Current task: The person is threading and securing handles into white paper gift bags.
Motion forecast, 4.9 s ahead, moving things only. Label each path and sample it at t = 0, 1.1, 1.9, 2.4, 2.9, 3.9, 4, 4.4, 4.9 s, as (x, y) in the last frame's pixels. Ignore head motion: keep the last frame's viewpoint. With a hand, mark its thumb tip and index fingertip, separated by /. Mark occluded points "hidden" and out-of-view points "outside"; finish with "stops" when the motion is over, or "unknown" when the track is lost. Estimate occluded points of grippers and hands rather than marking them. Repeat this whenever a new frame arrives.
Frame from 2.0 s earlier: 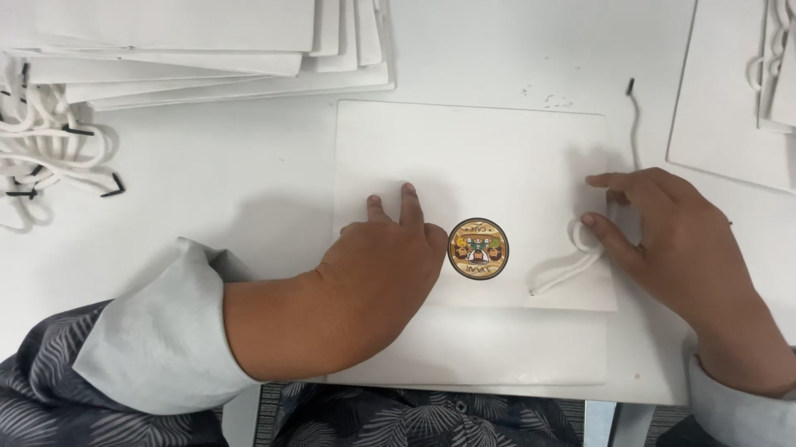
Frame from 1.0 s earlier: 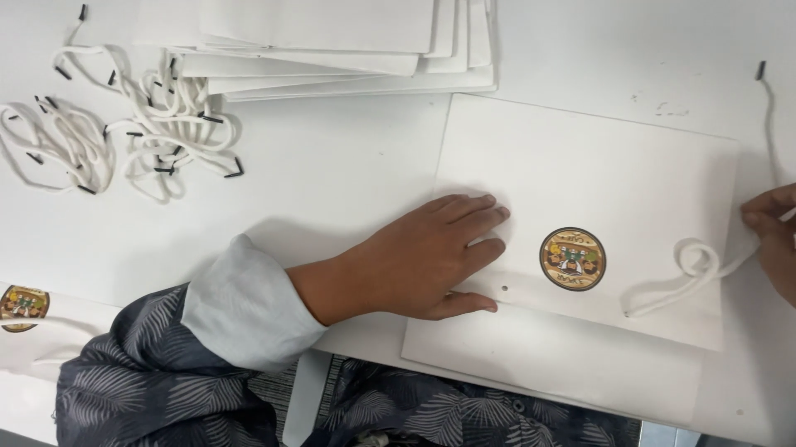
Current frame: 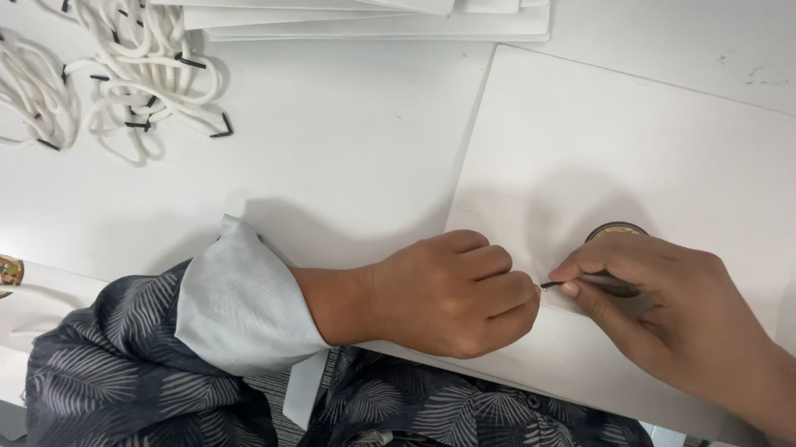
white paper gift bag with round logo: (618, 236) (613, 236) (621, 237) (626, 237) (636, 241) (587, 240) (590, 238) (601, 239) (610, 231)
white cord handle with black tips: (560, 283) (540, 283) (563, 287) (569, 273) (563, 272) (626, 248) (629, 242) (636, 245) (651, 237)
left hand: (511, 297)/(510, 296) (536, 299)/(515, 295) (531, 311)/(513, 295) (531, 308)/(536, 286) (516, 313)/(519, 298) (562, 303)/(575, 296) (570, 302)/(584, 292) (606, 313)/(628, 303) (636, 318)/(659, 292)
right hand: (569, 293)/(567, 280) (561, 299)/(553, 277) (592, 292)/(567, 275) (571, 283)/(566, 260) (593, 282)/(571, 253) outside outside outside (673, 380)/(693, 368)

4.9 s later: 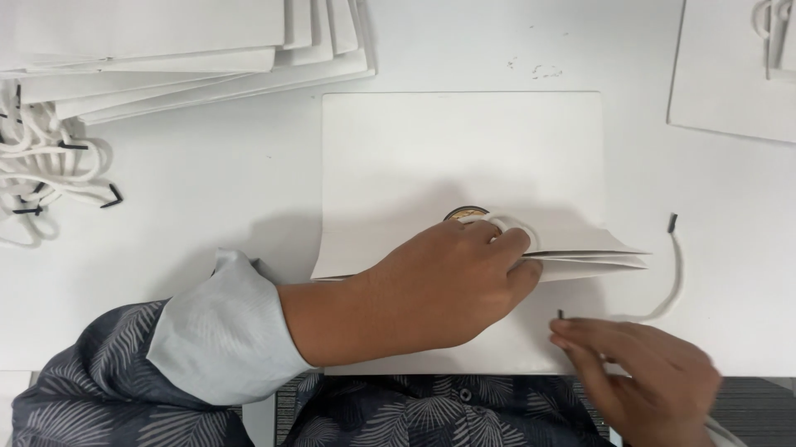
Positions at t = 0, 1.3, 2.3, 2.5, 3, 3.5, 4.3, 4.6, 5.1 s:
white cord handle with black tips: (500, 221) (481, 226) (483, 226) (483, 224) (487, 224) (489, 222) (483, 231) (493, 236) (486, 233)
white cord handle with black tips: (665, 304) (666, 311) (673, 313) (673, 314) (672, 314) (673, 314) (620, 315) (607, 320) (548, 293)
left hand: (503, 289)/(514, 263) (502, 299)/(492, 282) (509, 288)/(492, 279) (507, 294)/(493, 284) (509, 293)/(503, 278) (503, 298)/(502, 287) (442, 323)/(439, 308) (400, 288)/(422, 261) (425, 278)/(467, 248)
right hand: (563, 337)/(572, 321) (532, 299)/(553, 282) (540, 297)/(557, 286) (540, 296)/(557, 287) (540, 296)/(555, 288) (538, 299)/(557, 290) (674, 283)/(680, 286) (651, 241)/(670, 246) (494, 330)/(503, 317)

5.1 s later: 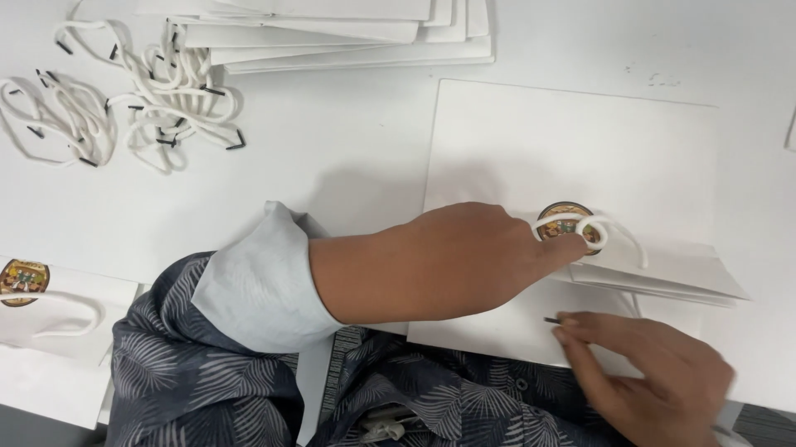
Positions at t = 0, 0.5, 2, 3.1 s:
white cord handle with black tips: (636, 305) (632, 300) (635, 308) (643, 328)
left hand: (517, 265)/(567, 242) (515, 276)/(499, 273) (517, 278)/(501, 280) (494, 281)/(485, 283)
right hand: (574, 332)/(586, 320) (517, 303)/(532, 304) (521, 290)/(552, 289) (524, 297)/(541, 283)

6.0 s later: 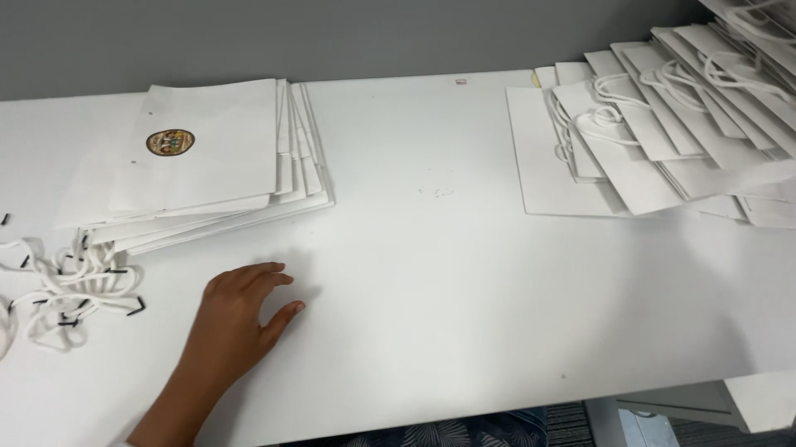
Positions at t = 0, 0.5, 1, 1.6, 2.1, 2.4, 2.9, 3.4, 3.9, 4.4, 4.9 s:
white paper gift bag with round logo: (193, 147) (193, 147) (171, 158) (308, 225) (424, 225) (467, 286) (426, 313) stops
white cord handle with black tips: hidden hidden hidden hidden hidden hidden hidden hidden hidden (223, 247) (447, 312)
white cord handle with black tips: hidden hidden hidden hidden hidden hidden hidden hidden hidden (166, 253) (385, 262)
left hand: (300, 307)/(287, 285) (317, 294)/(302, 283) (291, 217)/(226, 182) (400, 305)/(396, 293) (384, 332)/(368, 313) (401, 293)/(396, 237) (412, 337)/(372, 282) (316, 253)/(282, 234) (49, 306)/(48, 290) (190, 225)/(202, 208) (396, 242)/(427, 238)

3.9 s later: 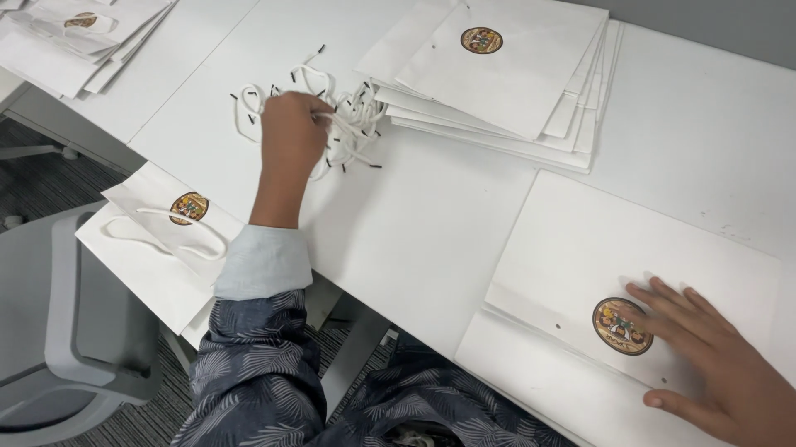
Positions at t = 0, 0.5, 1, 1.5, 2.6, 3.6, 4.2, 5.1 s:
white cord handle with black tips: hidden (552, 141) (651, 335) (708, 315) outside hidden hidden outside
white cord handle with black tips: hidden (539, 117) (636, 247) (659, 254) (526, 212) (486, 261) (478, 237) (478, 237)
left hand: (326, 123)/(332, 110) (533, 105)/(574, 92) (649, 234)/(680, 250) (638, 240)/(690, 248) (493, 177)/(492, 183) (541, 186)/(539, 190) (573, 226)/(581, 223) (637, 379)/(666, 366)
right hand: (632, 392)/(623, 305) (696, 359)/(695, 297) (658, 347)/(657, 300) (714, 326)/(719, 294) outside outside (726, 362)/(725, 348) (713, 399)/(706, 385)

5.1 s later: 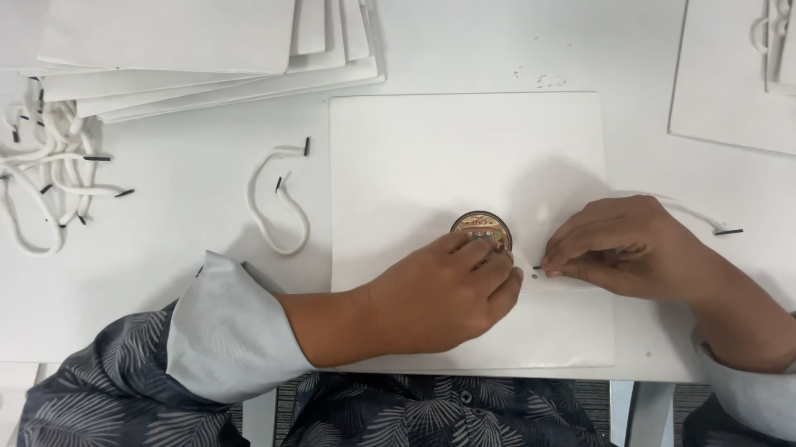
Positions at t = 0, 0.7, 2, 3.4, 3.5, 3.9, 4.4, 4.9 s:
white cord handle with black tips: (653, 201) (652, 206) (601, 251) (608, 248) (615, 243) (594, 213) (591, 217) (486, 162)
left hand: (491, 296)/(510, 270) (487, 300)/(486, 287) (515, 291)/(495, 282) (507, 287)/(490, 278) (505, 293)/(498, 279) (508, 305)/(502, 295) (408, 276)/(419, 200) (411, 298)/(414, 199)
right hand: (561, 273)/(550, 266) (554, 280)/(543, 267) (545, 272)/(541, 257) (576, 258)/(560, 254) (572, 258)/(570, 247) (591, 195)/(585, 189) (571, 200)/(565, 191) (573, 195)/(565, 190)

